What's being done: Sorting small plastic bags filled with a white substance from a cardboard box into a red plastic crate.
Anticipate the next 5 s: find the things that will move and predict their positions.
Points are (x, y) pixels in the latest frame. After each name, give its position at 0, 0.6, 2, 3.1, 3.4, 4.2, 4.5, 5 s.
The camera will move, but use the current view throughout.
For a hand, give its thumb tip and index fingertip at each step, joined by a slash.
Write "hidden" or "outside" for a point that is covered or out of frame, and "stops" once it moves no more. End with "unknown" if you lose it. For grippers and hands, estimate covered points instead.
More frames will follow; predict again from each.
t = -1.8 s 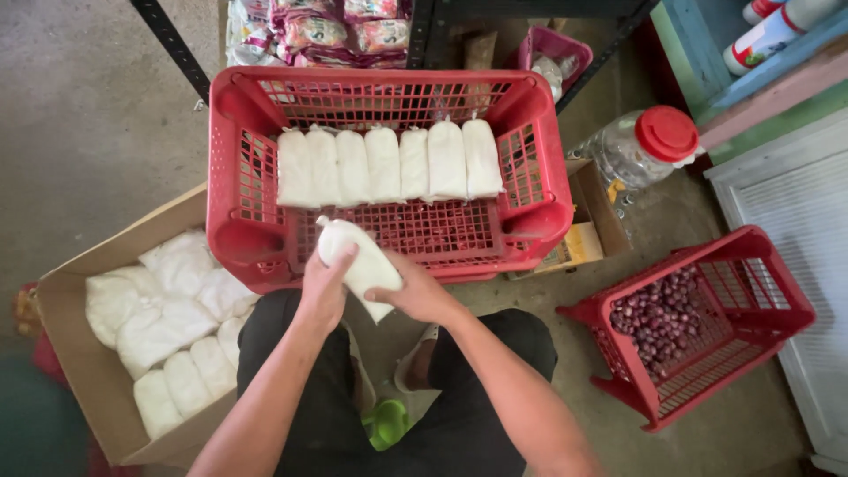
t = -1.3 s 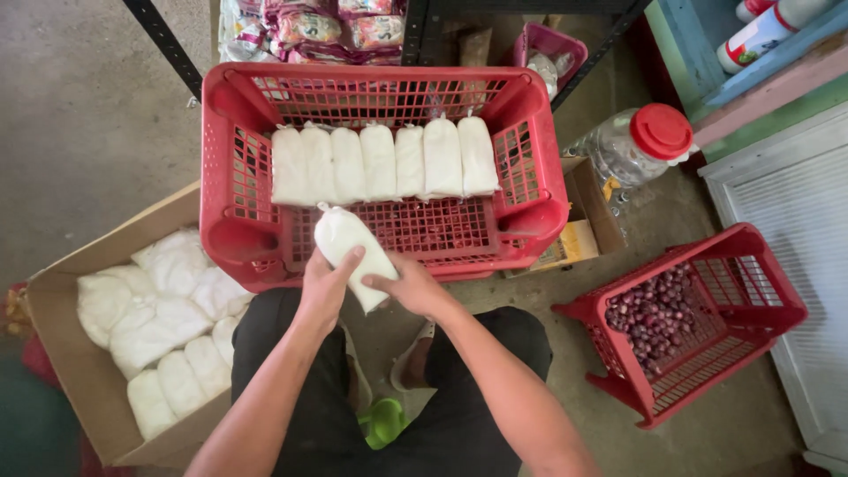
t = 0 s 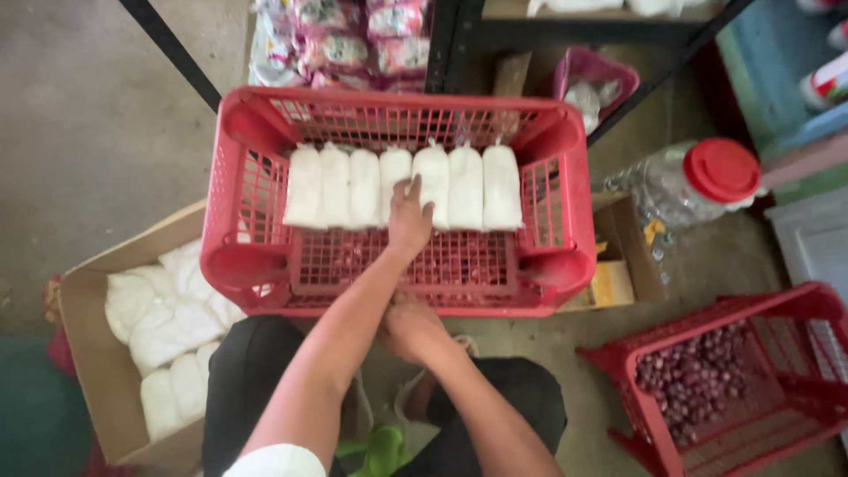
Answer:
small plastic bag of white powder: hidden hidden (247, 354) (235, 373) (167, 343) (385, 294) (383, 290) (390, 271)
left hand: (432, 206)/(418, 174) (450, 226)/(446, 202) (254, 345)/(250, 323) (241, 378)/(226, 360) (162, 368)/(153, 323) (376, 244)/(392, 249) (382, 254)/(388, 250) (392, 259)/(399, 252)
right hand: (379, 328)/(378, 306) (378, 325)/(377, 288) (407, 309)/(396, 286) (408, 319)/(399, 287) (383, 306)/(382, 269) (375, 313)/(380, 291) (373, 311)/(377, 275) (387, 299)/(396, 278)

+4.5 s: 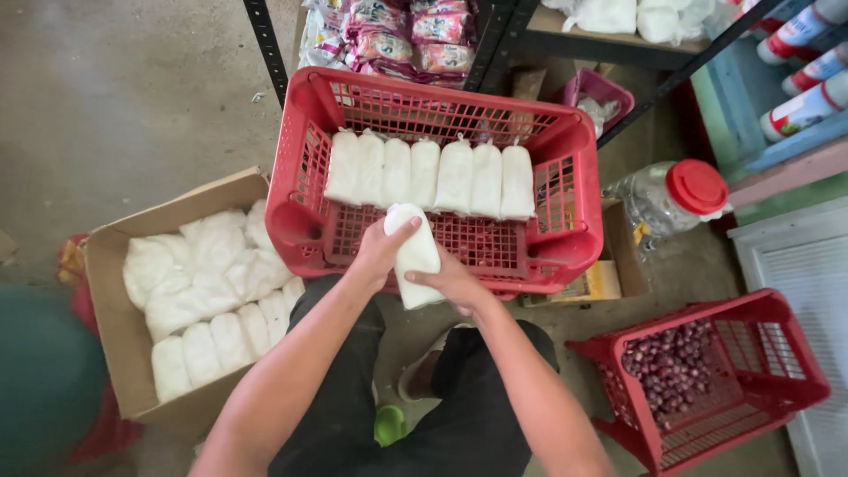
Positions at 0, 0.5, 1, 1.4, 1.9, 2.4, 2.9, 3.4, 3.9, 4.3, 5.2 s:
small plastic bag of white powder: (415, 256) (420, 241) (419, 234) (397, 198) (423, 171) (418, 169) (416, 170) (421, 177) (421, 176) (424, 178) (419, 183)
left hand: (417, 223)/(419, 222) (425, 228)/(427, 225) (420, 232)/(421, 231) (403, 201)/(380, 182) (425, 188)/(419, 157) (413, 203)/(433, 170) (421, 206)/(399, 183) (410, 197)/(408, 209) (413, 195)/(416, 208) (417, 199)/(421, 207) (415, 198)/(421, 175)
right hand: (408, 271)/(408, 243) (418, 263)/(422, 250) (430, 257)/(443, 231) (426, 278)/(426, 239) (426, 272)/(424, 244) (434, 218)/(454, 209) (453, 197)/(443, 207) (457, 195)/(450, 210) (459, 193)/(447, 206) (457, 199)/(445, 214) (435, 207)/(446, 177)

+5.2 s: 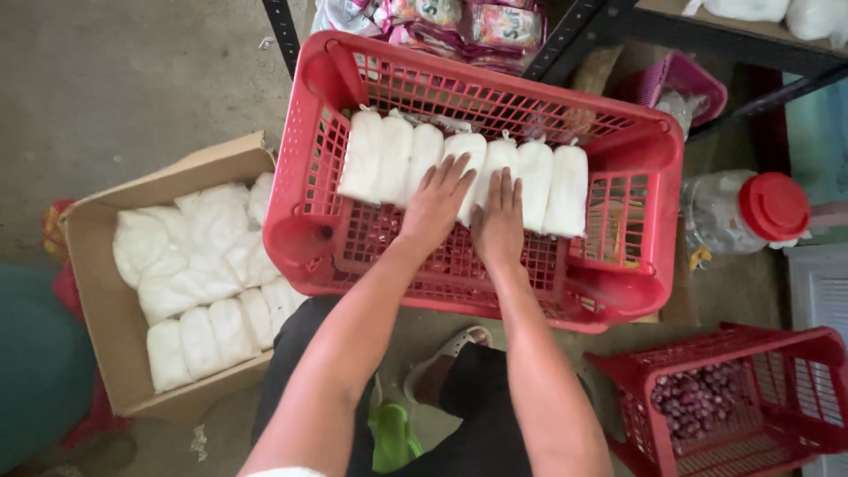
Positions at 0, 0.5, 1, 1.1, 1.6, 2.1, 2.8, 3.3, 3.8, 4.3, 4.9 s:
small plastic bag of white powder: hidden hidden (256, 315) (256, 315) (256, 315) (256, 315) (256, 315) (258, 319) (257, 328) (269, 332) (369, 332)
left hand: (454, 194)/(464, 167) (468, 194)/(471, 152) (432, 239)/(428, 198) (385, 275)/(389, 240) (287, 344)/(313, 316) (265, 302)/(269, 292) (299, 312)/(279, 300) (256, 312)/(236, 300) (289, 308)/(266, 303) (278, 335)/(268, 323) (377, 336)/(361, 319)
right hand: (476, 209)/(495, 173) (474, 194)/(490, 165) (412, 283)/(415, 254) (404, 317)/(407, 276) (424, 312)/(414, 284) (422, 303)/(421, 274) (415, 296)/(420, 274) (418, 294)/(423, 271) (418, 296)/(419, 271) (427, 304)/(425, 273) (429, 339)/(456, 271)

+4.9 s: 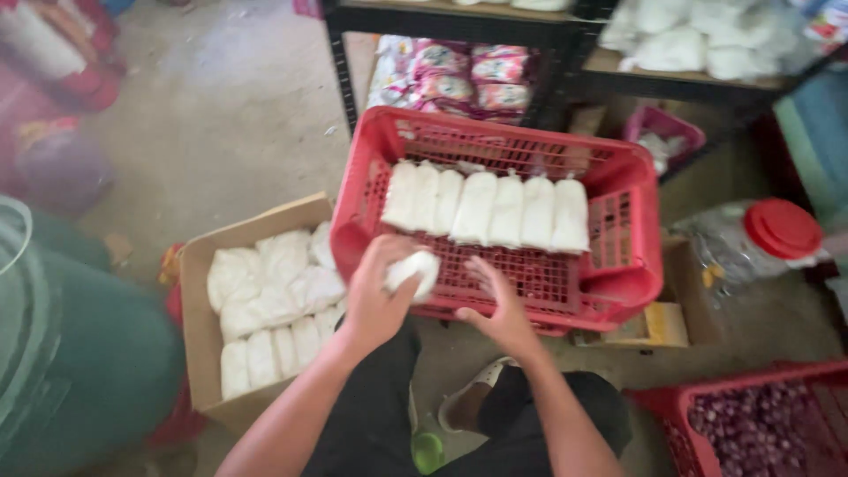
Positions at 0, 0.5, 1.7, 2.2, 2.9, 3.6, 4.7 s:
small plastic bag of white powder: (412, 274) (473, 288) (462, 273) (451, 236) (450, 199) (446, 203) (452, 196)
left hand: (417, 276)/(408, 255) (477, 265)/(482, 264) (468, 266)/(469, 262) (453, 228)/(442, 220) (472, 222)/(460, 192) (483, 250)/(495, 215) (467, 247)/(465, 220)
right hand: (456, 310)/(475, 261) (474, 289)/(471, 277) (466, 291)/(470, 296) (461, 297)/(477, 255) (445, 316)/(446, 284) (446, 324)/(444, 293) (451, 320)/(450, 291)

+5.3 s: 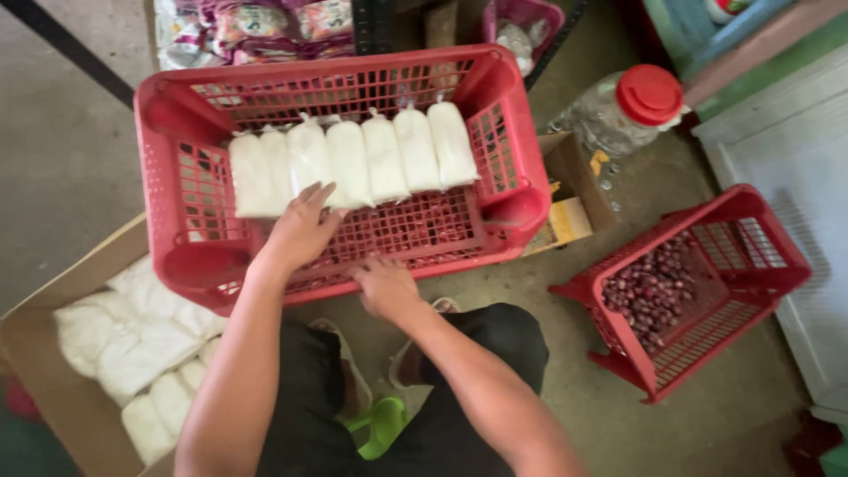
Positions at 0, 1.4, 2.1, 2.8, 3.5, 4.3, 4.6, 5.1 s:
small plastic bag of white powder: hidden hidden (189, 418) (217, 367) (357, 271) (358, 268) (362, 253) (287, 194)
left hand: (342, 210)/(331, 182) (231, 342)/(229, 345) (197, 394)/(155, 403) (232, 361)/(215, 356) (362, 239)/(327, 223) (349, 235)/(348, 224) (352, 242)/(360, 244) (284, 194)/(269, 186)
right hand: (364, 295)/(350, 270) (385, 294)/(368, 269) (379, 294)/(363, 269) (381, 288)/(366, 266) (352, 311)/(355, 270) (355, 295)/(355, 279) (353, 283)/(362, 262) (330, 308)/(326, 249)

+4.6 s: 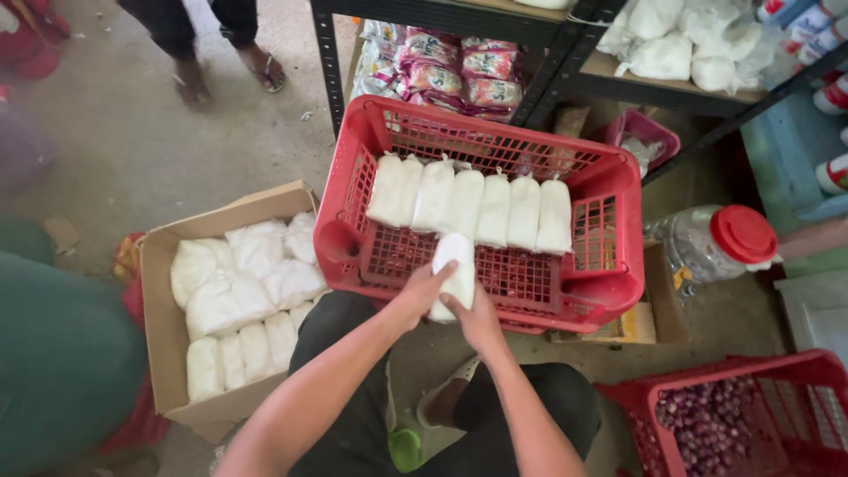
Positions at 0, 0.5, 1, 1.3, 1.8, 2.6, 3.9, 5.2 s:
small plastic bag of white powder: (452, 276) (406, 207) (412, 179) (406, 184) (408, 182) (403, 181) stops
small plastic bag of white powder: hidden hidden hidden hidden hidden hidden (285, 347) (349, 277)
left hand: (449, 262)/(450, 268) (407, 207)/(394, 197) (406, 195)/(402, 171) (423, 201)/(420, 171) (422, 207)/(426, 177) (426, 211)/(426, 182) (293, 334)/(271, 333) (355, 282)/(344, 261)
right hand: (441, 297)/(450, 282) (417, 311)/(430, 260) (419, 306)/(424, 270) (431, 263)/(431, 229) (433, 226)/(430, 192) (417, 302)/(420, 261) (442, 313)/(433, 284) (396, 313)/(407, 242)

